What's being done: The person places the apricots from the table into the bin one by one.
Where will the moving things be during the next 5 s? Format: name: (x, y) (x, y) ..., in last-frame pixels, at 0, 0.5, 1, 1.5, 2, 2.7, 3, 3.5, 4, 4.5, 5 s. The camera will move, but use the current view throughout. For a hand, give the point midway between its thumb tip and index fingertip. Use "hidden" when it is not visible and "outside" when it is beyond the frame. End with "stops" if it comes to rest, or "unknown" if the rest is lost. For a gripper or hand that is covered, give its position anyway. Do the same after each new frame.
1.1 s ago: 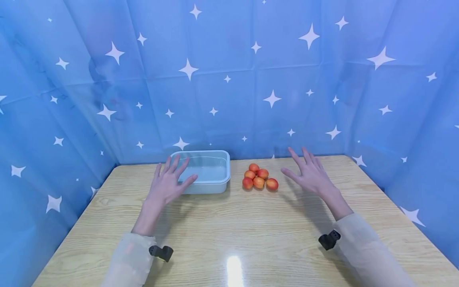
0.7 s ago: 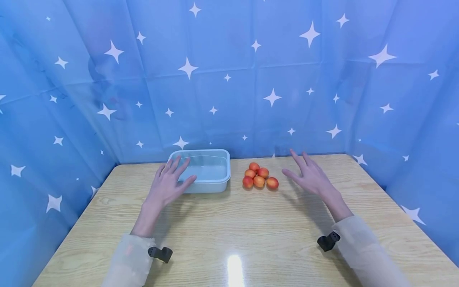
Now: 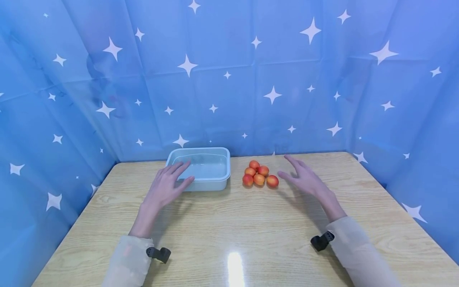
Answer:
red-orange apricot: (273, 182) (273, 182) (272, 182) (272, 181) (272, 177) (266, 169) (263, 167) (255, 162) (246, 161) (237, 160) (227, 158)
left hand: (197, 170) (196, 174) (196, 179) stops
right hand: (288, 163) (281, 171) (278, 178) (277, 180) (277, 177) (271, 169) (267, 167) (260, 162) (251, 161) (242, 160) (232, 159)

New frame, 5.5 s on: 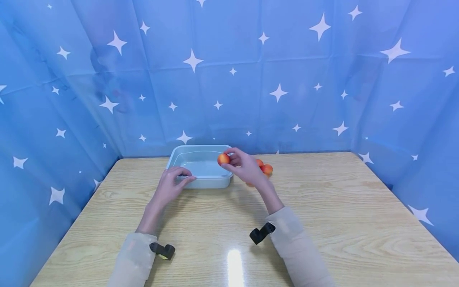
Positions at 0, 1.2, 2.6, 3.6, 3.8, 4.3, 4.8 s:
right hand: (228, 161) (223, 164) (238, 155) (264, 154) (266, 156) (270, 162) (269, 167)

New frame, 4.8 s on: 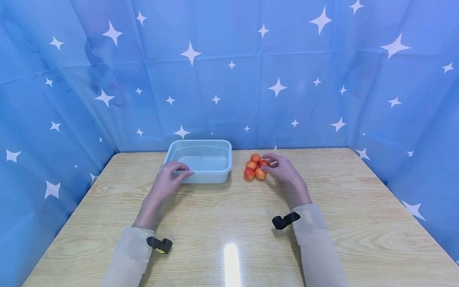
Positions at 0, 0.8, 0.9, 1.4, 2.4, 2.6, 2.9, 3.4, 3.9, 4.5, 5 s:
red-orange apricot: (264, 165) (266, 166) (267, 166) (268, 165) (265, 152) (262, 150) (255, 147) (245, 142) (234, 143) (222, 150) (219, 156)
right hand: (267, 162) (269, 163) (270, 164) (271, 165) (269, 151) (266, 149) (258, 146) (248, 142) (237, 143) (225, 150) (221, 156)

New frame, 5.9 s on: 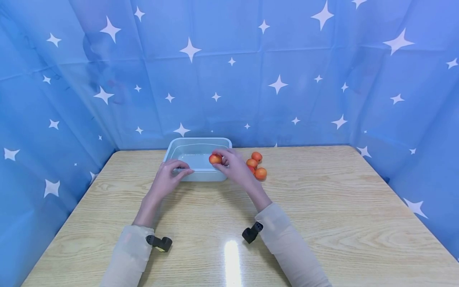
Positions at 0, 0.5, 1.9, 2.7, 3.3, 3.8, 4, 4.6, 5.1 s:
right hand: (218, 160) (218, 159) (232, 151) (253, 148) (262, 153) (267, 159) (268, 161) (268, 165) (265, 170)

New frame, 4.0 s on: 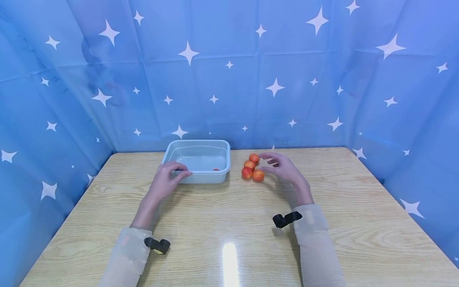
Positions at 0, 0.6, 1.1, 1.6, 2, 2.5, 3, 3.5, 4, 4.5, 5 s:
orange apricot: (258, 175) (258, 175) (256, 175) (258, 173) (258, 172) (260, 164) (259, 158) (257, 151) (250, 146) (244, 141) (236, 141)
right hand: (265, 163) (265, 167) (262, 172) (262, 173) (263, 171) (264, 164) (264, 158) (262, 150) (255, 146) (248, 142) (241, 141)

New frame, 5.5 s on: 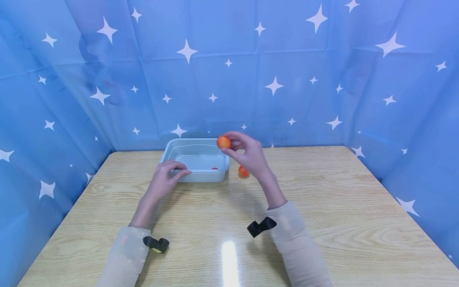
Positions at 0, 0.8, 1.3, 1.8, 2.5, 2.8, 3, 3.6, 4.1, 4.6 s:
orange apricot: (224, 143) (210, 153) (208, 159) (208, 162) hidden hidden hidden hidden hidden hidden
right hand: (228, 144) (214, 154) (212, 160) (211, 160) (211, 160) (211, 161) (211, 161) (214, 156) (225, 147) (235, 143)

